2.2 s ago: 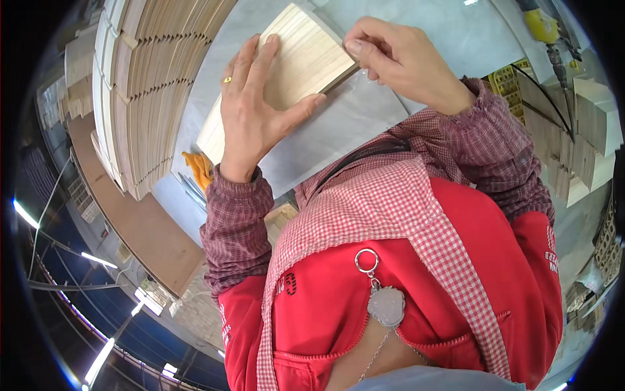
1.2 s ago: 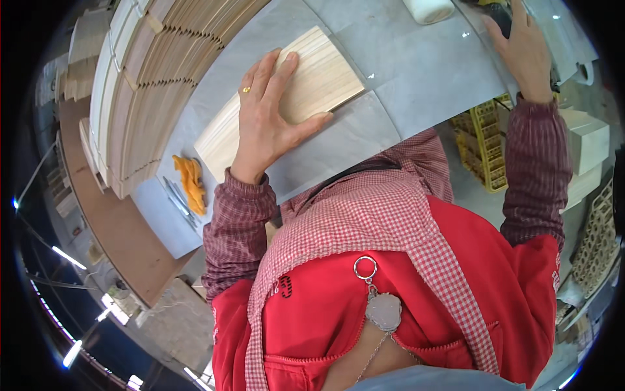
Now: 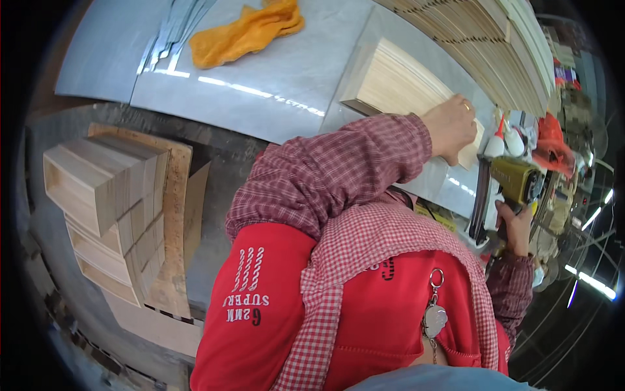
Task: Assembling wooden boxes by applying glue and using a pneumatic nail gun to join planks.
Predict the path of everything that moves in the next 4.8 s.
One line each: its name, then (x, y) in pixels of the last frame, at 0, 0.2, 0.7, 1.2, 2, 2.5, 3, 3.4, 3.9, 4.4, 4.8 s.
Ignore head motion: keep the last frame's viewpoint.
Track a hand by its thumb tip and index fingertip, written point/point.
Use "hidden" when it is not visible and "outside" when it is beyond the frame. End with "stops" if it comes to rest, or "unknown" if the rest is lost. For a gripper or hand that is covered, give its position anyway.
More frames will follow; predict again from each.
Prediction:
wooden box with bottom panel: (410, 98) (408, 98) (409, 116) (408, 112) (408, 111) (409, 109) (406, 105) (415, 109) (409, 106) (410, 109) (408, 114)
yellow pneumatic nail gun: (515, 183) (524, 163) (514, 155) (508, 158) (499, 171) (498, 196) (497, 191) (499, 191) (483, 176) (482, 177) (492, 164)
left hand: (454, 152)/(460, 125) (448, 149)/(465, 118) (434, 156)/(463, 128) (428, 152)/(459, 124) (427, 149)/(456, 121) (428, 147)/(456, 118) (428, 144)/(455, 113) (375, 115)/(408, 73) (367, 111)/(404, 74) (372, 114)/(404, 76) (367, 122)/(403, 85)
right hand: (502, 202)/(503, 199) (512, 182)/(513, 189) (499, 177)/(504, 161) (493, 180)/(496, 166) (487, 193)/(498, 174) (484, 216)/(485, 211) (481, 213)/(480, 214) (482, 214)/(481, 210) (463, 210)/(466, 198) (459, 210)/(458, 200) (471, 194)/(469, 199)

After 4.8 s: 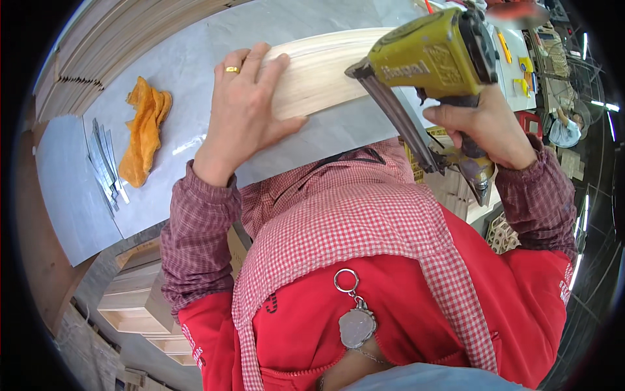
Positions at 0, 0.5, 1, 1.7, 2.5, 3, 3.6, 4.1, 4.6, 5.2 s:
wooden box with bottom panel: (317, 73) (321, 79) (309, 79) (307, 77) (300, 79) (297, 81) (299, 79) (278, 91) (264, 91) (260, 86)
yellow pneumatic nail gun: (435, 59) (391, 1) outside (261, 3) (222, 32) (217, 38) (221, 36) (261, 60) (294, 87) (285, 116)
left hand: (289, 109)/(287, 55) (296, 119)/(290, 61) (291, 120)/(287, 59) (326, 117)/(322, 93) (324, 116)/(319, 92) (322, 114)/(317, 90) (324, 114)/(318, 90) (325, 119)/(326, 111) (324, 142)/(324, 137) (321, 142)/(323, 136)
right hand: (433, 109)/(437, 115) (411, 53)/(426, 68) (402, 45)/(402, 34) (348, 28)/(357, 19) (311, 54)/(336, 43) (304, 45)/(322, 35) (318, 53)/(319, 26) (354, 70)/(316, 31) (366, 97)/(332, 54) (370, 123)/(346, 88)

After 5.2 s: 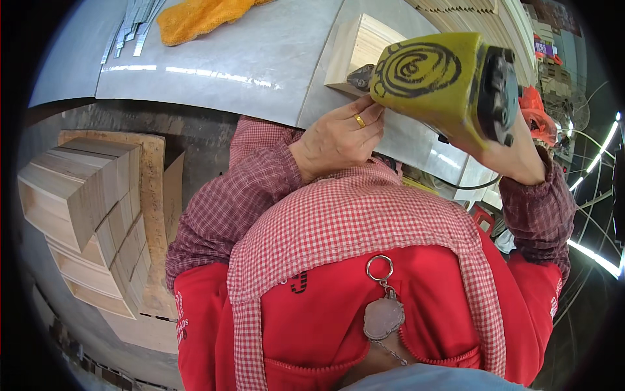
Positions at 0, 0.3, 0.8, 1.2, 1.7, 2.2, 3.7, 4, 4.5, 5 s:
wooden box with bottom panel: (363, 51) (401, 79) (413, 77) (397, 81) outside (69, 251) (57, 197) stops
yellow pneumatic nail gun: (444, 86) (514, 109) (507, 157) (477, 139) (487, 141) stops
left hand: (374, 127)/(381, 124) (370, 106)/(380, 89) (360, 74)/(382, 21) (388, 107)/(423, 65) outside (84, 291)/(72, 277) unknown
right hand: (451, 133)/(452, 102) (496, 143)/(498, 146) (497, 166)/(497, 169) (470, 150)/(482, 150) (426, 95)/(426, 42) (176, 229)/(114, 182) (439, 102)/(429, 88) (477, 116)/(468, 103) (520, 75)/(509, 60) (511, 40)/(501, 34)

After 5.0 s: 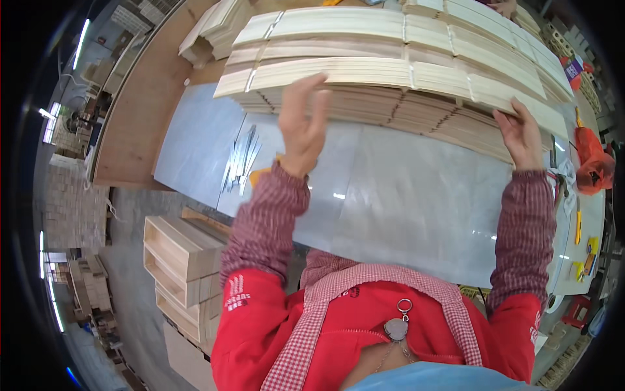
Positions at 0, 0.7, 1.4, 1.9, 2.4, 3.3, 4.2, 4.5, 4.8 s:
yellow pneumatic nail gun: (540, 228) (540, 228) (540, 228) (540, 228) (540, 228) (540, 228) (540, 228) (549, 223) (561, 225)
grooved plank that folds into a frame: (391, 74) (408, 214) (410, 219) (392, 197) (391, 202) (403, 209) stops
left hand: (324, 92)/(322, 80) (258, 176)/(264, 170) (278, 186)/(280, 179) (301, 191)/(300, 182) (332, 203)/(326, 190) (350, 224)/(351, 185) (351, 222)/(355, 186) stops
right hand: (512, 103)/(506, 102) (495, 236)/(491, 232) (483, 223)/(492, 202) (454, 224)/(450, 192) (426, 230)/(424, 194) (412, 233)/(418, 197) (526, 233)/(542, 213) (536, 252)/(553, 240) (553, 255)/(561, 247)

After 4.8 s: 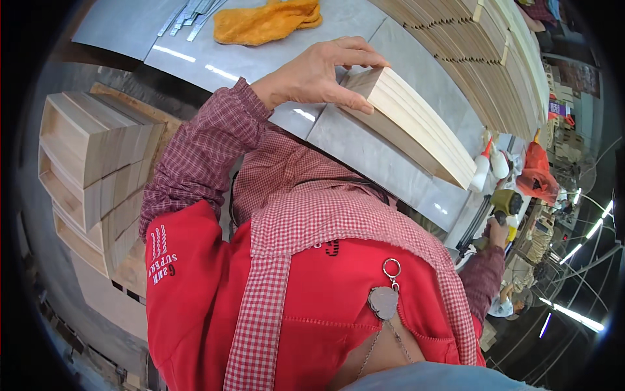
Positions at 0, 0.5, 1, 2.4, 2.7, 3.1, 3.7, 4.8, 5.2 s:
yellow pneumatic nail gun: (505, 203) (527, 126) (485, 88) (484, 139) (536, 199) (489, 203) (485, 189) stops
grooved plank that folds into a frame: (410, 125) (417, 124) (406, 117) (390, 111) (414, 115) (402, 109) (402, 109) (414, 118) (410, 113)
left hand: (367, 109)/(385, 72) (370, 113)/(393, 74) (372, 115)/(392, 74) (373, 109)/(391, 74) (398, 73)/(390, 57) (374, 41)/(359, 51) (369, 29)/(354, 39) (332, 87)/(340, 74) (316, 80)/(325, 68)
right hand: (493, 223)/(498, 220) (505, 175)/(510, 174) (472, 147)/(484, 150) (479, 191)/(490, 168) (509, 215)/(510, 215) (476, 215)/(483, 214) (475, 185)/(483, 188) (474, 169)/(481, 175) (496, 177)/(501, 164)

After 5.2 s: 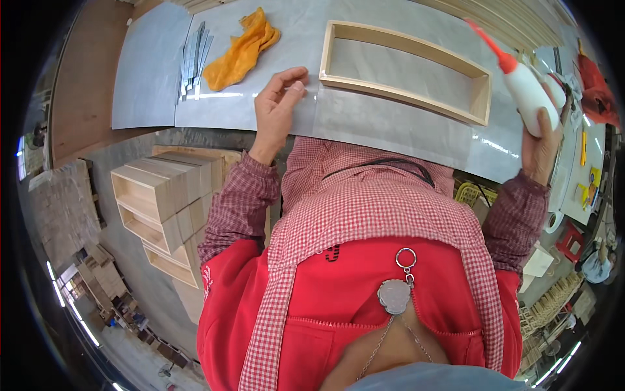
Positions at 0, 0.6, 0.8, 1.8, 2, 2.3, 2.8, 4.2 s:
grooved plank that folds into a frame: (405, 70) (387, 64) (388, 61) (396, 68) (398, 69) (404, 71) (408, 75) (403, 72)
white glue bottle with red nozzle: (529, 94) (433, 73) (429, 71) (432, 23) (442, 28) (476, 47) (526, 95) (526, 161)
left hand: (296, 86)/(301, 72) (320, 96)/(320, 81) (322, 97)/(322, 82) (320, 101)/(322, 84) (320, 100)/(322, 83) (316, 100)/(319, 84) (310, 97)/(311, 84) (305, 93)/(305, 80)
right hand: (539, 105)/(542, 87) (450, 67)/(452, 41) (444, 65)/(448, 41) (443, 16)/(451, 3) (454, 20)/(461, 7) (490, 43)/(494, 29) (540, 95)/(544, 84) (538, 164)/(546, 150)

